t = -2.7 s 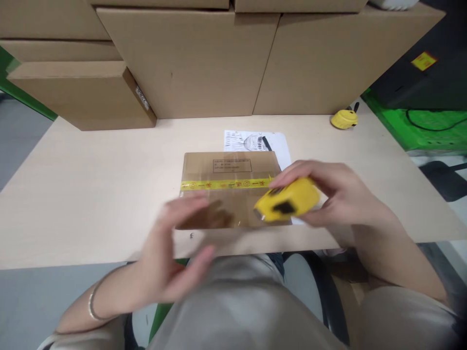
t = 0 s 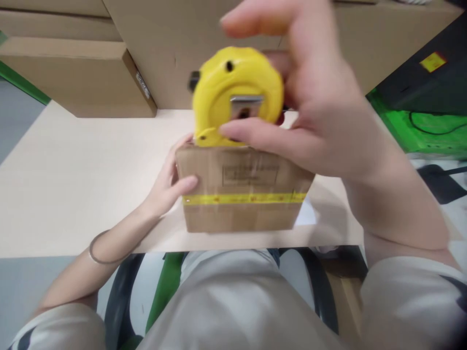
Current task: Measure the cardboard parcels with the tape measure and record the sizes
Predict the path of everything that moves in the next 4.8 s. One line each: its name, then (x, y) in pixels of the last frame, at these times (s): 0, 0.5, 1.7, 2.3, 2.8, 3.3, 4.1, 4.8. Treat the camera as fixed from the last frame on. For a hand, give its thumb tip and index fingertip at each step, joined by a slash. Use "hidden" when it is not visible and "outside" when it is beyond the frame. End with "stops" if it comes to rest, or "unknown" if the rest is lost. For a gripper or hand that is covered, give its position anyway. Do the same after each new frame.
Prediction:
small cardboard parcel with yellow tape: (244, 187) (236, 189) (232, 190) (230, 185) stops
yellow tape measure: (237, 99) (241, 181) (238, 174) stops
left hand: (196, 182)/(194, 142) (196, 160)/(200, 156) (193, 163)/(191, 157) (183, 158)/(187, 153) stops
right hand: (222, 130)/(216, 73) (257, 153)/(254, 142) (286, 154)/(290, 158) (281, 155)/(284, 162) (271, 166)/(284, 168) stops

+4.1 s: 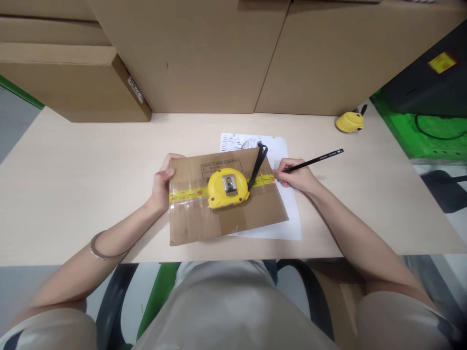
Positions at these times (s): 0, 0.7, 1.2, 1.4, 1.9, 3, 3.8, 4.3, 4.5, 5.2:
yellow tape measure: (228, 188) (228, 188) (228, 188) (228, 188) (228, 188) (228, 188) (228, 188) (232, 196) (219, 179) (313, 179)
black pen: (312, 161) (311, 163) (311, 162) (310, 160) (318, 161) (314, 160) (285, 162) stops
left hand: (174, 168)/(181, 163) (174, 168)/(181, 163) (174, 167)/(181, 163) (175, 168)/(181, 163) (175, 168)/(181, 164) (174, 166)/(180, 163) (184, 185)/(179, 151) (186, 179)/(196, 169) (161, 167)/(194, 170) (186, 183)/(195, 170)
right hand: (269, 173)/(283, 176) (268, 175)/(283, 177) (269, 174)/(283, 176) (270, 174)/(283, 176) (272, 172)/(287, 175) (272, 174)/(284, 175) (293, 147)/(298, 160) (226, 218)/(222, 173) (208, 202)/(196, 165) (301, 194)/(300, 170)

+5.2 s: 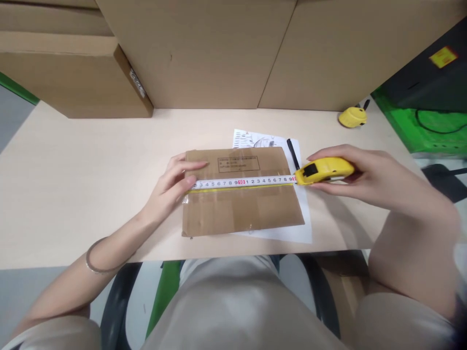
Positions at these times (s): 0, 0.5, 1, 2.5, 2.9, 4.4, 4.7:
small cardboard parcel with yellow tape: (241, 191) (241, 196) (239, 190) (233, 184) (259, 171) (247, 192) (240, 201)
yellow tape measure: (325, 171) (197, 184) (291, 224) (323, 166) (440, 106) (213, 137) (239, 189)
left hand: (194, 178)/(202, 165) (166, 163)/(195, 157) (268, 277)/(266, 247) (177, 161)/(201, 165) (208, 215)/(192, 150) (194, 192)/(188, 145) (200, 160)/(218, 166)
right hand: (313, 186)/(310, 162) (209, 183)/(181, 174) (296, 231)/(285, 231) (313, 163)/(304, 169) (399, 117)/(386, 108) (220, 168)/(219, 136) (233, 213)/(235, 178)

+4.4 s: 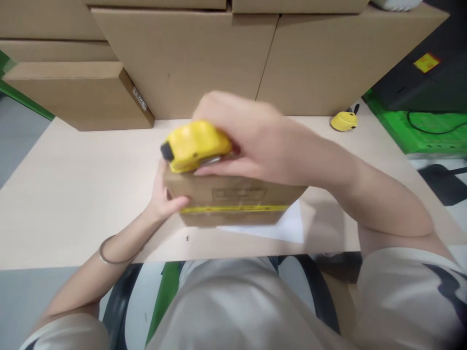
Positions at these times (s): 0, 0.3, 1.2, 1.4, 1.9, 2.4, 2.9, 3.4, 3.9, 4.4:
small cardboard parcel with yellow tape: (237, 194) (232, 204) (233, 199) stops
yellow tape measure: (197, 147) (228, 191) (233, 175) stops
black pen: (282, 157) (282, 157) (285, 158) (288, 154) (315, 165) stops
left hand: (187, 195)/(183, 153) (193, 166)/(212, 171) (194, 170)/(204, 167) (196, 171)/(203, 166) (195, 172)/(201, 165) stops
right hand: (199, 173)/(200, 146) (218, 213)/(224, 182) (281, 164)/(290, 179) (274, 174)/(282, 175) (274, 177)/(284, 174) (275, 184)/(283, 179) stops

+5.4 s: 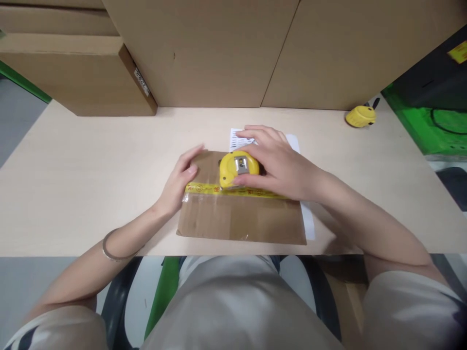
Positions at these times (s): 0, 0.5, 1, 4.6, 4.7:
yellow tape measure: (239, 169) (199, 177) (338, 187) (196, 157) (198, 158)
black pen: (304, 154) (282, 145) stops
right hand: (233, 185)/(238, 157) (199, 190)/(193, 168) (324, 202)/(327, 183) (172, 187)/(200, 158) (188, 184)/(202, 166)

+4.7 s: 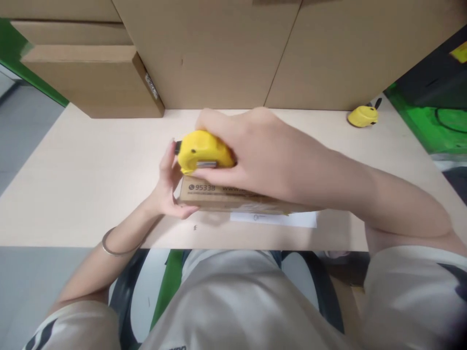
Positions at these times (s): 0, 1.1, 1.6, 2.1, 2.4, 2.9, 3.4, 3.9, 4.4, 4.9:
yellow tape measure: (204, 154) (215, 141) (257, 201) stops
black pen: (283, 139) (283, 139) (283, 139) (291, 139) (322, 141) (319, 142) stops
right hand: (197, 173)/(209, 158) (214, 168)/(205, 131) (263, 179)/(264, 168) (287, 154)/(296, 161) (285, 155)/(296, 158) (279, 170)/(291, 166) (280, 172)/(293, 167) stops

